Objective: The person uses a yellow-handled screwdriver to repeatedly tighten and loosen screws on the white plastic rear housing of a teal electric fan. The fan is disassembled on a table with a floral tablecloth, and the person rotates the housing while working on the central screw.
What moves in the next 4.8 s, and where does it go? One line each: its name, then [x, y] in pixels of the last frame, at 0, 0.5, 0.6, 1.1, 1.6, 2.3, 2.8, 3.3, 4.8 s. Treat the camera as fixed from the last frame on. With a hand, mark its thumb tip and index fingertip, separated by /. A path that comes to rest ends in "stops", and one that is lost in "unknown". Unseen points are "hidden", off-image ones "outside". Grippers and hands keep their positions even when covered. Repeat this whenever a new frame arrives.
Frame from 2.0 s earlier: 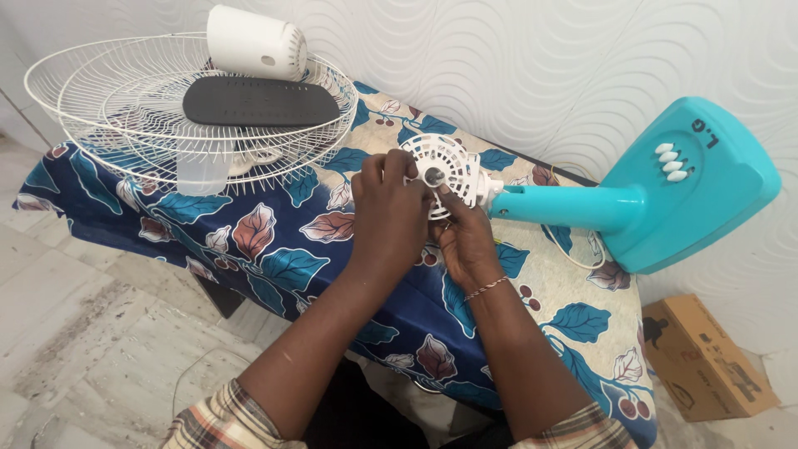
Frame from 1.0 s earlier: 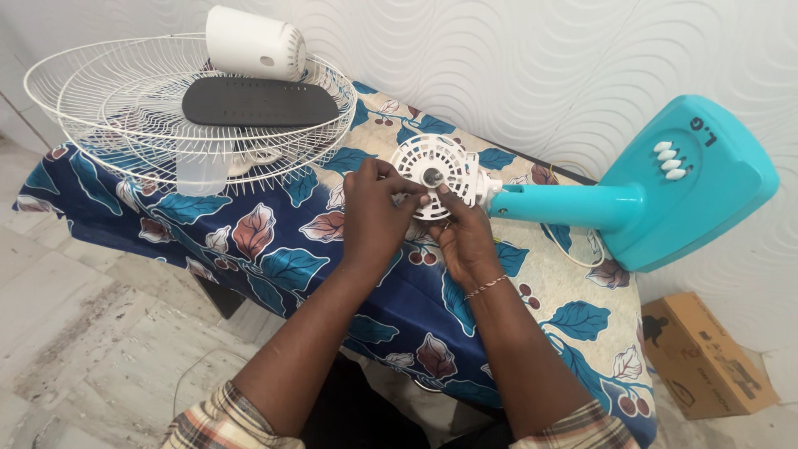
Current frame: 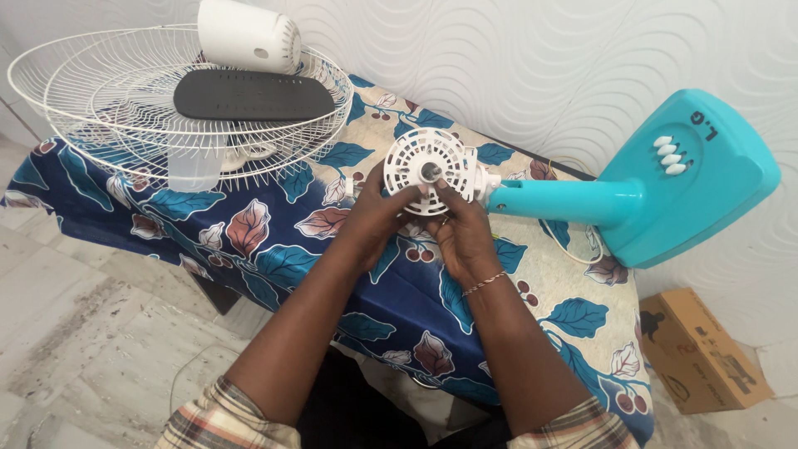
right hand: [443, 184]/[433, 173] [445, 181]/[434, 172] [446, 181]/[435, 173] [445, 183]/[435, 175] [444, 182]/[434, 176] [440, 211]/[449, 209] [431, 205]/[433, 201] [430, 197]/[431, 202] [419, 189]/[429, 197]

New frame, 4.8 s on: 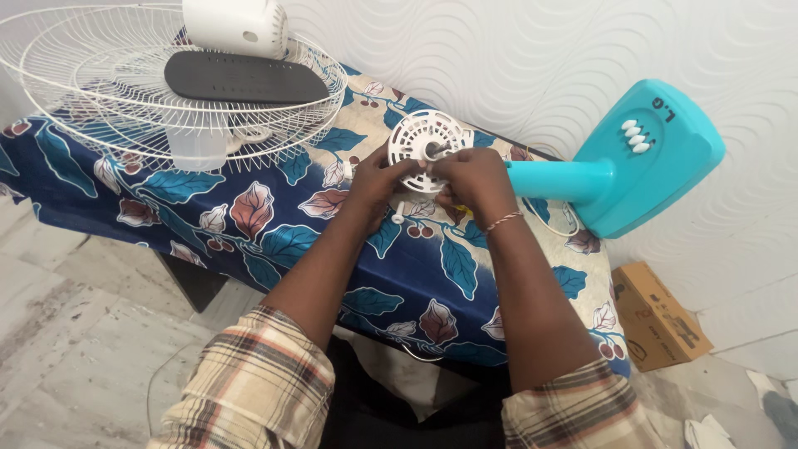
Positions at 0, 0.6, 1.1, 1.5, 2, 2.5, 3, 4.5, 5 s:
yellow-handled screwdriver: [458, 208] [458, 208] [458, 208] [464, 213] [446, 187] [442, 188] [438, 186] [439, 189] [439, 196]
right hand: [428, 165]/[434, 174] [457, 173]/[451, 174] [458, 214]/[468, 190] [458, 214]/[468, 210] [433, 176]/[435, 166] [435, 179]/[430, 162] [429, 176]/[435, 163] [431, 177]/[433, 168] [426, 184]/[428, 175]

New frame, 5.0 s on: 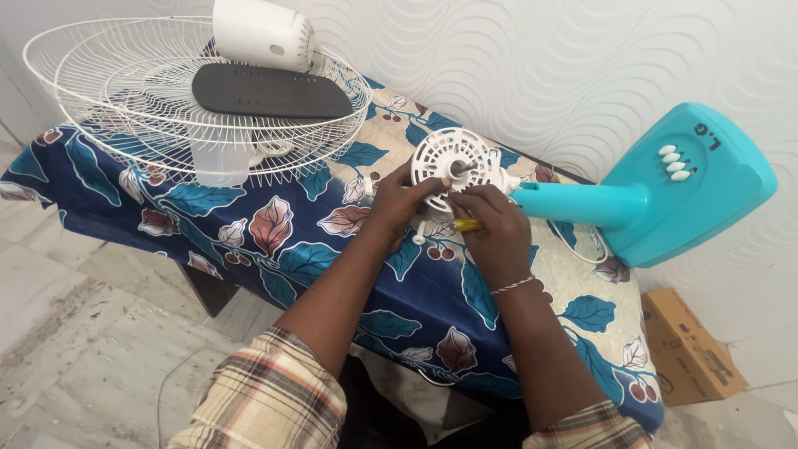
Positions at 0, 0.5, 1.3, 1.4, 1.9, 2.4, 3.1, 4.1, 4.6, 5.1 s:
yellow-handled screwdriver: [465, 224] [473, 227] [480, 211] [480, 208] [483, 168] [483, 191] [493, 176] stops
right hand: [449, 206]/[452, 197] [456, 205]/[456, 190] [451, 200]/[458, 195] [451, 196]/[459, 192] [452, 187]/[461, 195] [480, 198]/[478, 191] [493, 177]/[526, 152] [481, 175]/[514, 146] [479, 181]/[512, 157] [479, 181]/[513, 157]

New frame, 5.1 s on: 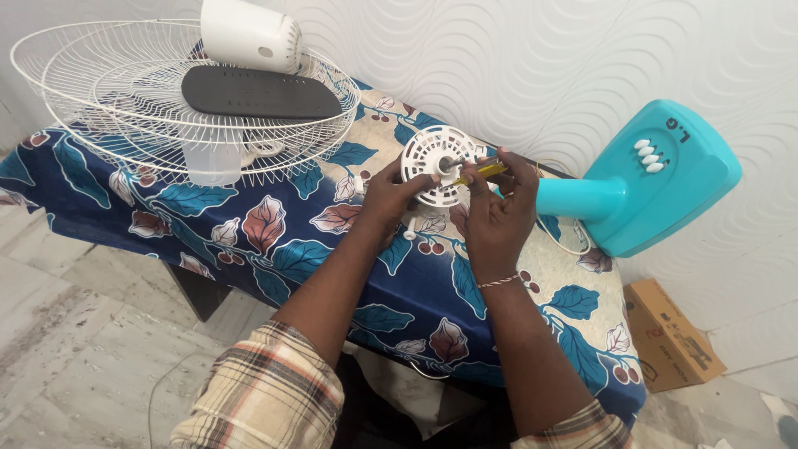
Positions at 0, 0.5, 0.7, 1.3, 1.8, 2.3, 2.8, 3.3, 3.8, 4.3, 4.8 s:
yellow-handled screwdriver: [478, 173] [454, 182] [452, 182] [459, 184] [452, 182] [468, 186] [470, 192] [467, 191] [461, 191] [476, 185] [470, 186]
right hand: [469, 176]/[500, 152] [445, 186]/[462, 155] [449, 187]/[457, 157] [461, 192]/[467, 157] [448, 186]/[451, 156] [467, 195]/[473, 159] [455, 194]/[467, 159] [464, 190]/[478, 146] [445, 195]/[456, 171] [467, 190]/[485, 157] [455, 188]/[452, 159]

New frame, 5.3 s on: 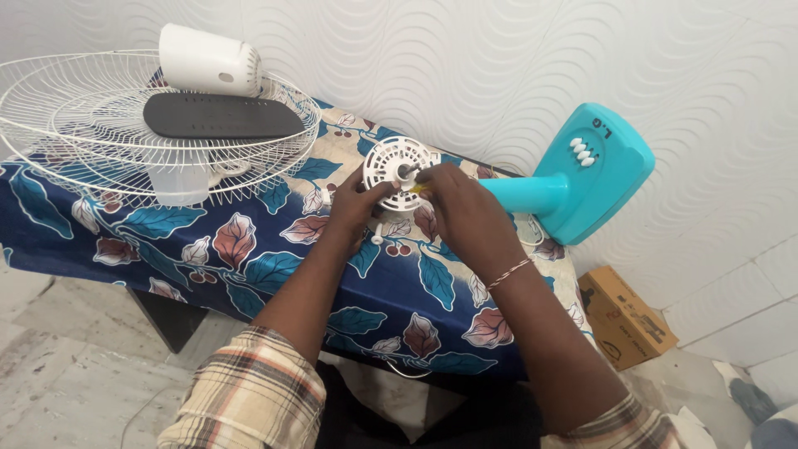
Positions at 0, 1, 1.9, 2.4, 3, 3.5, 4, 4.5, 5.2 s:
teal fan body with white motor housing: [517, 195] [520, 194] [520, 194] [521, 194] [552, 192] [542, 192] [541, 192] [551, 192] [541, 194]
yellow-handled screwdriver: [419, 188] [419, 198] [416, 206] [428, 211] [450, 163] [437, 169] [436, 169] [431, 161] [413, 154]
left hand: [395, 188]/[390, 169] [396, 192]/[377, 162] stops
right hand: [426, 199]/[423, 181] [420, 220]/[434, 203] [418, 220]/[435, 221] [420, 216]/[449, 235] [458, 173]/[458, 158] [441, 178]/[444, 165] [439, 175]/[443, 163] [436, 169]/[445, 157] [414, 152]/[434, 151]

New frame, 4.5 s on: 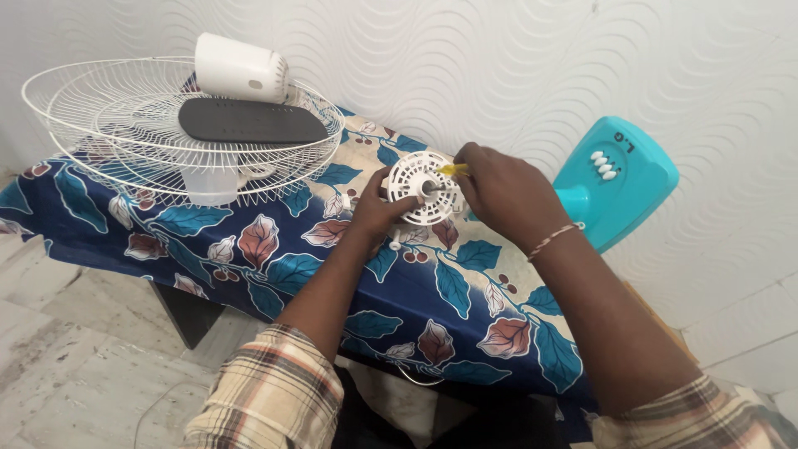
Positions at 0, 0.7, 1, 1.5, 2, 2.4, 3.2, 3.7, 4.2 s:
teal fan body with white motor housing: [569, 203] [558, 205] [557, 204] [552, 205] [555, 208] [564, 204] [575, 199] [557, 204] [537, 200]
yellow-handled screwdriver: [453, 170] [435, 162] [438, 166] [441, 166] [444, 166] [446, 164] [446, 158] [442, 164] [506, 213]
right hand: [457, 177]/[467, 166] [437, 160]/[456, 159] [445, 156]/[462, 168] [430, 163]/[453, 164] [452, 175]/[459, 154] [459, 166]/[460, 160] [455, 153]/[457, 148] [439, 151]/[467, 156] [516, 216]/[529, 207]

